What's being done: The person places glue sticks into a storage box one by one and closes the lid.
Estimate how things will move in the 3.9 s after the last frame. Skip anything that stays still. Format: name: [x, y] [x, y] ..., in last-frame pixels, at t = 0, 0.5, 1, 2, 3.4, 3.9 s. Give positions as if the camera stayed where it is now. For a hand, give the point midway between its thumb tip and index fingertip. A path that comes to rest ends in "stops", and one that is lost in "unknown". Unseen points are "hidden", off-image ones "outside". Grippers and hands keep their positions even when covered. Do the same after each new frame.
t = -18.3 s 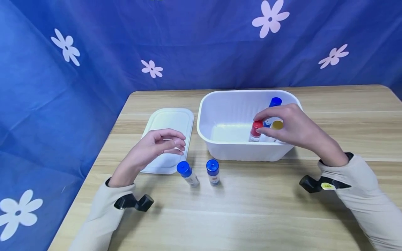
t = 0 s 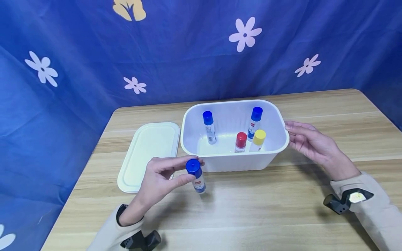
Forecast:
blue-capped glue stick: [197, 176] [195, 166] [182, 142] [202, 124] [209, 137] [207, 141]
left hand: [186, 168] [183, 155] [168, 125] [189, 108] [200, 131] [199, 135]

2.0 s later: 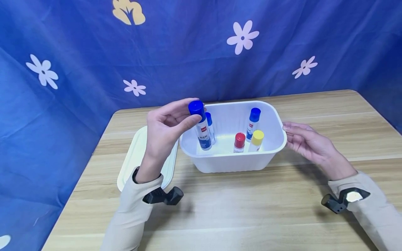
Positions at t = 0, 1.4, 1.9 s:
blue-capped glue stick: [200, 125] [208, 138] [206, 142]
left hand: [187, 109] [199, 131] [198, 136]

